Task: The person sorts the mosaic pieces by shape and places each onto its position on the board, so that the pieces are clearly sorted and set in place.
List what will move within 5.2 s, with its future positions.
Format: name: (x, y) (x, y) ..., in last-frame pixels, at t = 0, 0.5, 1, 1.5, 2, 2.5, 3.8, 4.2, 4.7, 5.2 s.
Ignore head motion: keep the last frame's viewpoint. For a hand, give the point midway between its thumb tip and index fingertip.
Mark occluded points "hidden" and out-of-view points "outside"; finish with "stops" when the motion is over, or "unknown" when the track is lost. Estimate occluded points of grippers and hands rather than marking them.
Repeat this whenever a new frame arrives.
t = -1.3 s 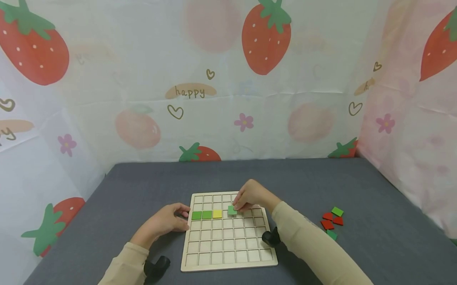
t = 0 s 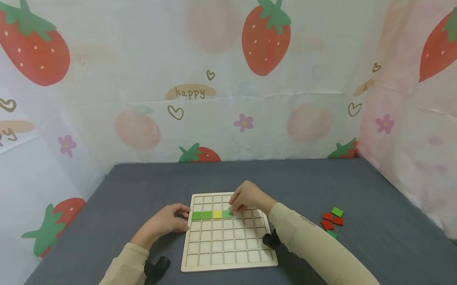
dark green square tile: (297, 228) (297, 228) (297, 228) (297, 228) (297, 228) (297, 228) (299, 227) (297, 225) (282, 219) (270, 215)
right hand: (228, 203) (250, 200) (272, 202) (283, 207) (291, 210) (291, 217) (292, 222) (290, 218) (276, 211) (265, 207)

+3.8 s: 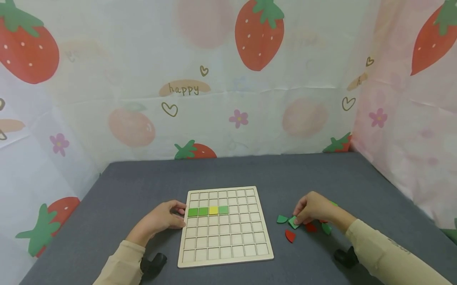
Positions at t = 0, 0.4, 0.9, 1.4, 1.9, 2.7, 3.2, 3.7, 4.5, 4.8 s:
dark green square tile: (294, 222) (292, 219) (277, 213) (265, 210) (254, 207) (242, 206) (236, 206) (234, 207) stops
right hand: (287, 216) (285, 212) (271, 206) (261, 203) (252, 200) (239, 199) (234, 199) stops

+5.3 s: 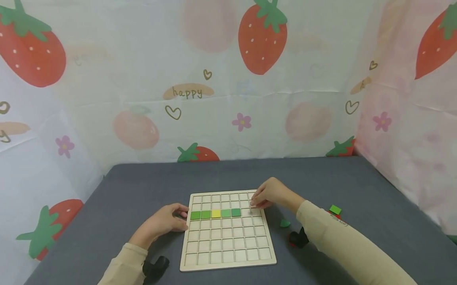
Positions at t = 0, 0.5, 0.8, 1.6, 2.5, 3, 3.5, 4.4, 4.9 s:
lime green square tile: (336, 210) (336, 210) (336, 210) (336, 210) (336, 210) (335, 210) (334, 210) (326, 202) (309, 201)
right hand: (247, 198) (266, 197) (277, 195) (307, 194) (326, 201) (325, 203) (324, 204) (317, 197) (301, 196)

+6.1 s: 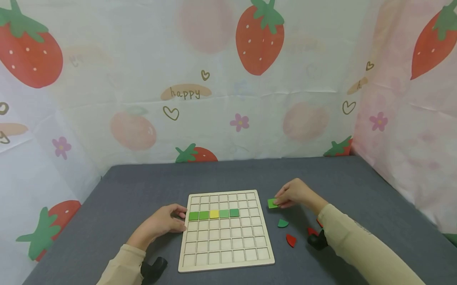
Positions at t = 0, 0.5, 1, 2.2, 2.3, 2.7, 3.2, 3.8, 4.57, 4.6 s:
lime green square tile: (273, 203) (261, 205) (251, 208) (245, 212) stops
right hand: (268, 197) (257, 198) (248, 201) (242, 204) (242, 204) (246, 200) (266, 199) (293, 200) (315, 203) (315, 203)

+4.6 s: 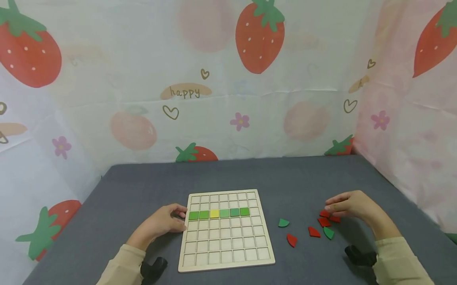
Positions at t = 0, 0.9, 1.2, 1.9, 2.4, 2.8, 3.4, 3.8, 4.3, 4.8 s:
red square tile: (324, 222) (322, 221) (320, 222) (319, 222) (319, 221) (312, 218) (290, 212) (279, 209) (268, 209) (259, 208)
right hand: (316, 203) (315, 213) (313, 213) (312, 216) (312, 213) (305, 211) (285, 206) (274, 203) (263, 202) (256, 201)

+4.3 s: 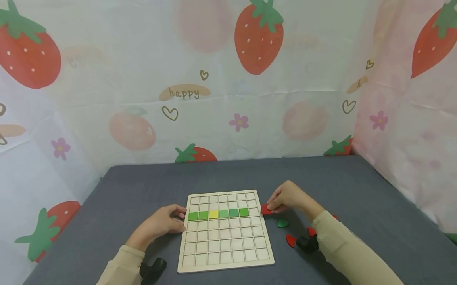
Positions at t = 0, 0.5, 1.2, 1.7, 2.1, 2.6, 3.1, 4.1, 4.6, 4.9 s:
red square tile: (267, 209) (259, 209) (254, 210) (254, 211) (254, 211) (254, 211) (254, 211) (254, 211) (254, 211) hidden
green quarter-circle tile: (283, 224) (283, 224) (283, 224) (283, 224) (283, 224) (283, 224) (282, 224) (273, 221) (256, 219) (245, 219)
right hand: (262, 202) (255, 201) (252, 203) (251, 203) (261, 202) (272, 210) (276, 217) (267, 212) (252, 210) (241, 211)

